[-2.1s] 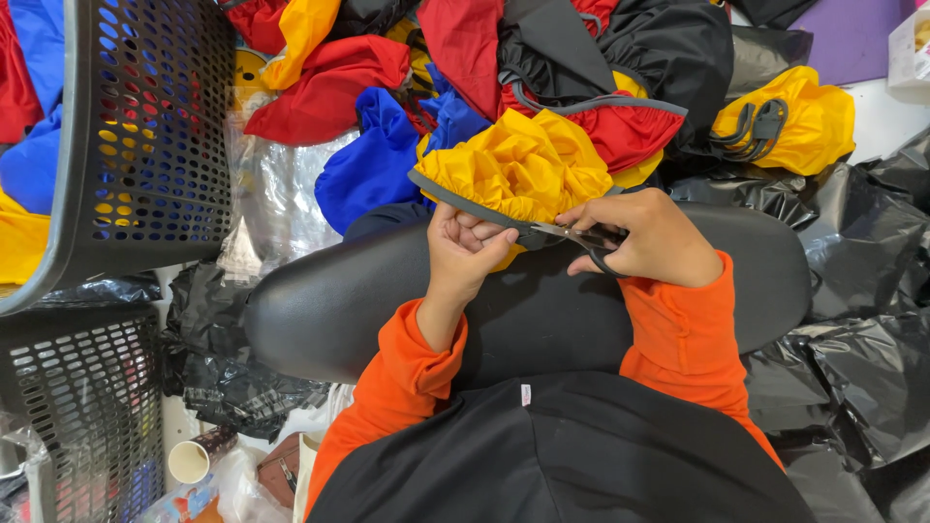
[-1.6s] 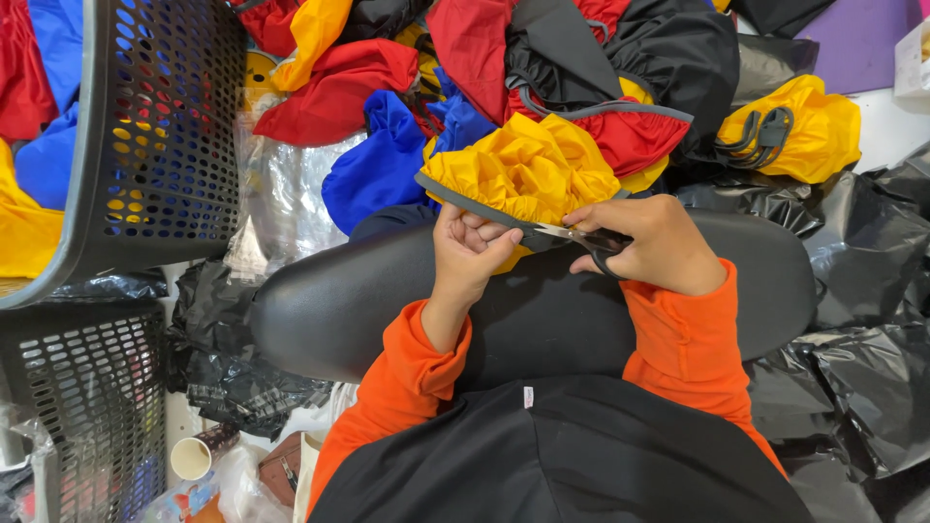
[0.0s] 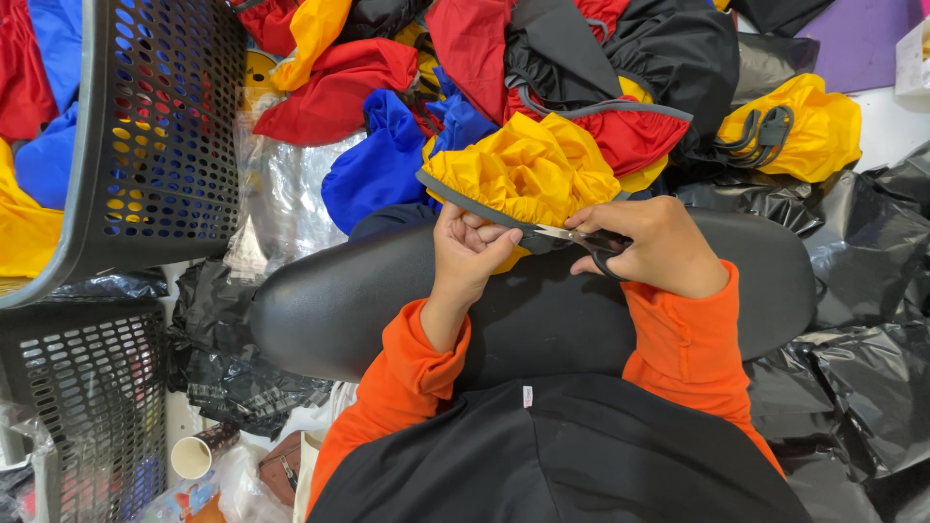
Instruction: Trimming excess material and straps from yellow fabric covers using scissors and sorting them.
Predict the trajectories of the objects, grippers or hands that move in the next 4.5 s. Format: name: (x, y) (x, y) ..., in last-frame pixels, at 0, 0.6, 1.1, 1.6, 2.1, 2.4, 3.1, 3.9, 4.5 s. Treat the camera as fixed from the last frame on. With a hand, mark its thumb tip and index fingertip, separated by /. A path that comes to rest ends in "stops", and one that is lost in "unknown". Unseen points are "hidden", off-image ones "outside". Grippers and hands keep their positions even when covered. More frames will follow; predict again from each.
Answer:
yellow fabric cover with gray trim: (525, 173) (527, 172) (529, 174) (523, 176) (516, 175) (514, 174) (497, 173) (499, 182) (502, 167)
black-handled scissors: (584, 240) (581, 242) (580, 246) (623, 214) (635, 203) (635, 214) (587, 217) (599, 223) (602, 199)
left hand: (514, 235)/(482, 189) (518, 239)/(488, 192) (520, 238)/(490, 192) (516, 236)/(487, 190) (515, 239)/(486, 191) (508, 232)/(475, 181) (490, 216)/(446, 172) (495, 221)/(483, 209) (491, 214)/(502, 192)
right hand: (571, 270)/(587, 234) (568, 268)/(585, 234) (568, 262)/(586, 240) (583, 226)/(621, 200) (602, 184)/(630, 181) (601, 202)/(617, 200) (565, 228)/(576, 196) (565, 204)/(579, 195) (581, 203)/(590, 183)

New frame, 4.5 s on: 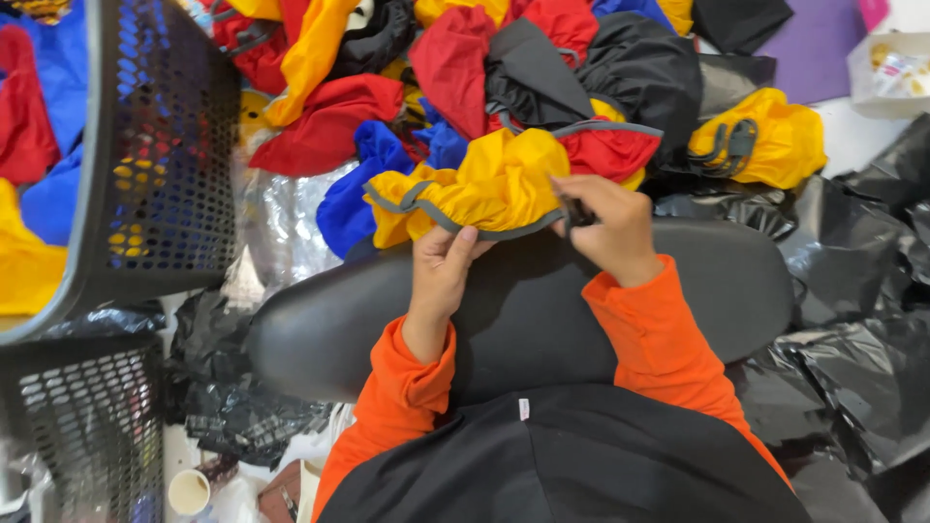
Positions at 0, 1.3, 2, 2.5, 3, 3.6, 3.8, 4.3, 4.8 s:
yellow fabric cover with gray trim: (477, 186) (457, 202) (447, 197) (445, 220) (461, 202) (461, 195) (474, 184) (456, 179) (461, 203)
black-handled scissors: (573, 211) (520, 264) (548, 236) (571, 246) (542, 278) (512, 268) (541, 248) (565, 253) (556, 273)
left hand: (469, 230)/(479, 209) (507, 263)/(522, 276) (402, 228)/(474, 217) (530, 277)/(540, 240) (424, 233)/(422, 197) (424, 236)/(421, 200) (426, 243)/(426, 206) (372, 238)/(395, 199) (475, 244)/(474, 224)
right hand: (554, 216)/(560, 195) (499, 265)/(498, 247) (531, 216)/(535, 209) (540, 228)/(553, 229) (506, 272)/(534, 255) (477, 263)/(503, 243) (535, 223)/(537, 231) (549, 224)/(566, 228) (528, 245)/(551, 246)

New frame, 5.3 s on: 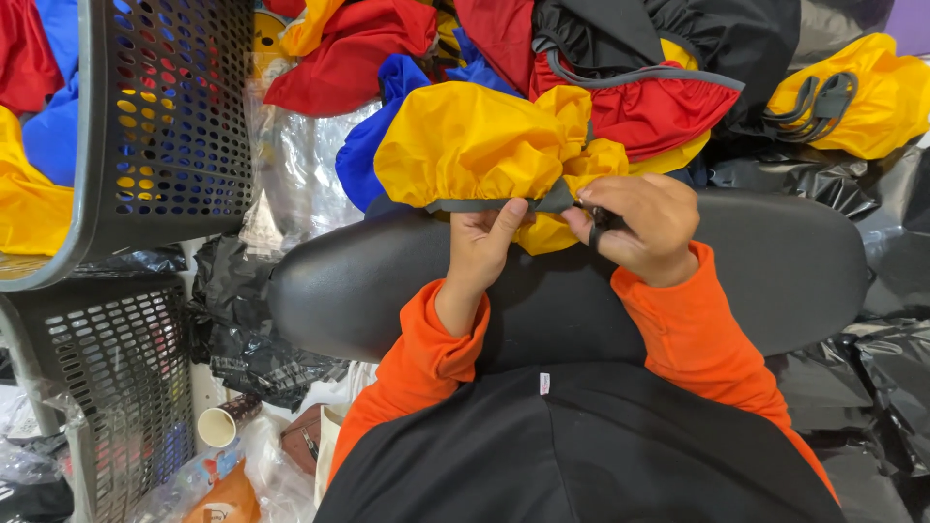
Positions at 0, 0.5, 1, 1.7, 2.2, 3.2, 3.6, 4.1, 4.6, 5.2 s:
black-handled scissors: (597, 221) (591, 225) (583, 243) (575, 244) (561, 249) (585, 244) stops
left hand: (519, 201)/(518, 186) (540, 197)/(529, 196) (530, 215)/(522, 188) (511, 194)/(514, 188) (528, 224)/(496, 169) (514, 247)/(494, 200) (516, 247)/(498, 204) (520, 251)/(504, 209) (525, 248)/(512, 219) (524, 247)/(511, 222)
right hand: (566, 199)/(582, 193) (586, 188)/(583, 187) (566, 241)/(565, 212) (571, 228)/(566, 214) (545, 237)/(548, 230) (579, 262)/(602, 226) (579, 269)/(600, 230) (582, 268)/(602, 238) (584, 278)/(607, 245) (582, 261)/(610, 247)

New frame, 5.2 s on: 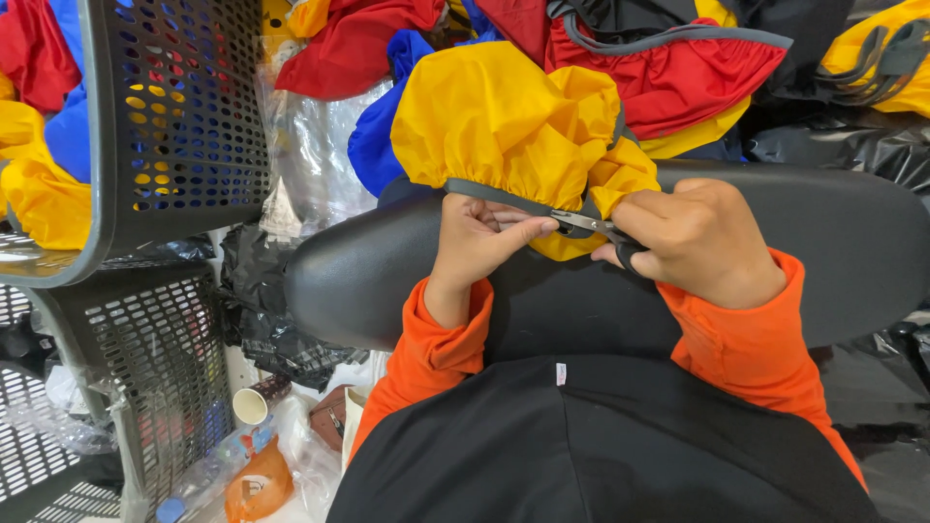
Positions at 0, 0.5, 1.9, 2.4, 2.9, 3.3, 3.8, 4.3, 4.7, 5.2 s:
black-handled scissors: (606, 231) (640, 215) (624, 219) (631, 228) (604, 221) (633, 213) (611, 222) (593, 214) (609, 221) (629, 216)
left hand: (542, 230)/(528, 204) (544, 228)/(532, 202) (552, 231)/(538, 185) (559, 220)/(538, 182) (513, 192)/(518, 165) (542, 221)/(515, 168) (548, 219)/(514, 157) (563, 210)/(523, 178) (553, 221)/(528, 166) (537, 218)/(508, 163)
right hand: (603, 245)/(633, 230) (599, 243)/(637, 201) (598, 190)/(611, 198) (591, 203)/(615, 205) (578, 205)/(603, 210) (601, 199)/(621, 203) (575, 204)/(596, 205) (577, 199)/(586, 208) (581, 204)/(593, 208) (611, 262)/(609, 202)

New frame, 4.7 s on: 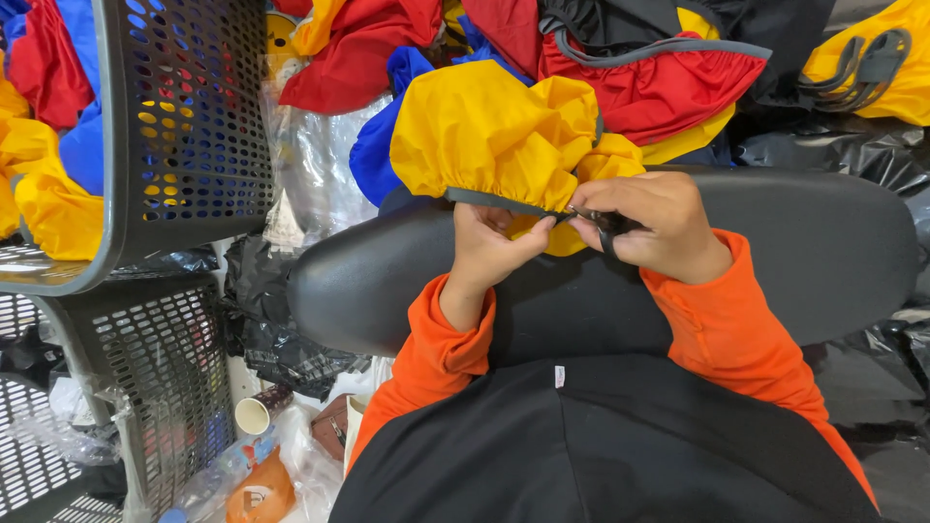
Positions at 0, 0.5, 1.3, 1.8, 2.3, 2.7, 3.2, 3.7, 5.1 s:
black-handled scissors: (600, 225) (620, 221) (606, 238) (606, 236) (599, 233) (600, 232) (597, 232) (597, 233) (793, 288)
left hand: (547, 227)/(521, 175) (531, 225)/(502, 173) (532, 231)/(502, 176) (533, 233)/(506, 178) (543, 231)/(502, 167) (543, 232)/(506, 168) (548, 233)/(514, 181) (547, 231)/(517, 180) (530, 188)/(520, 175)
right hand: (573, 210)/(584, 213) (604, 265)/(600, 207) (609, 286)/(615, 239) (610, 280)/(619, 234) (592, 250)/(608, 230) (596, 251)/(617, 232) (596, 242)/(614, 231) (591, 250)/(613, 228) (754, 324)/(813, 298)

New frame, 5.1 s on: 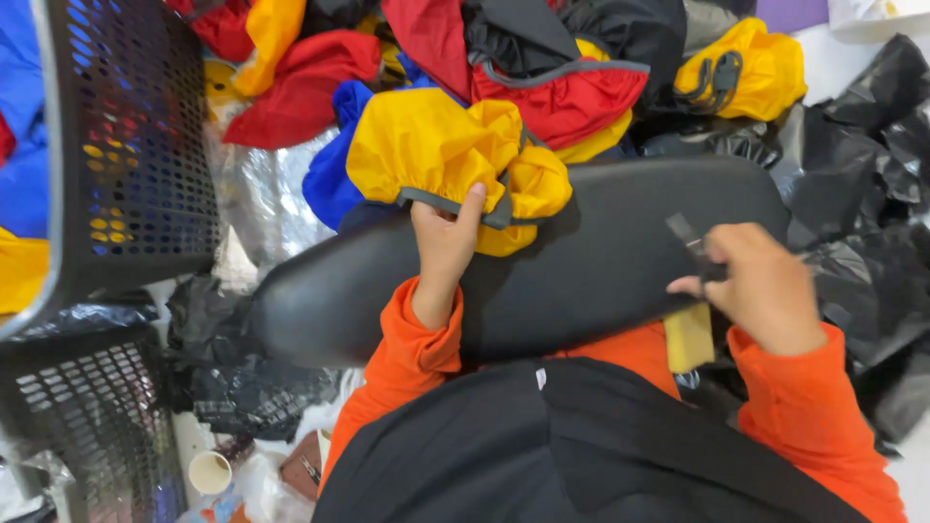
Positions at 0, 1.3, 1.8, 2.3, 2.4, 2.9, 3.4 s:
yellow fabric cover with gray trim: (453, 160) (479, 259) (490, 286) (328, 334) (357, 338) (258, 482) (358, 381)
black-handled scissors: (702, 257) (829, 272) (720, 358) (715, 341) (699, 340) (610, 252) (535, 331)
left hand: (477, 191)/(465, 181) (415, 328)/(413, 342) (416, 338)/(428, 329) (396, 348)/(396, 331) (415, 358)/(419, 339) (416, 421)/(429, 456) (307, 448)/(303, 412)
right hand: (678, 293)/(718, 262) (789, 247)/(819, 227) (691, 369)/(698, 326) (697, 367)/(725, 328) (682, 368)/(711, 338) (597, 252)/(578, 206) (516, 331)/(486, 301)

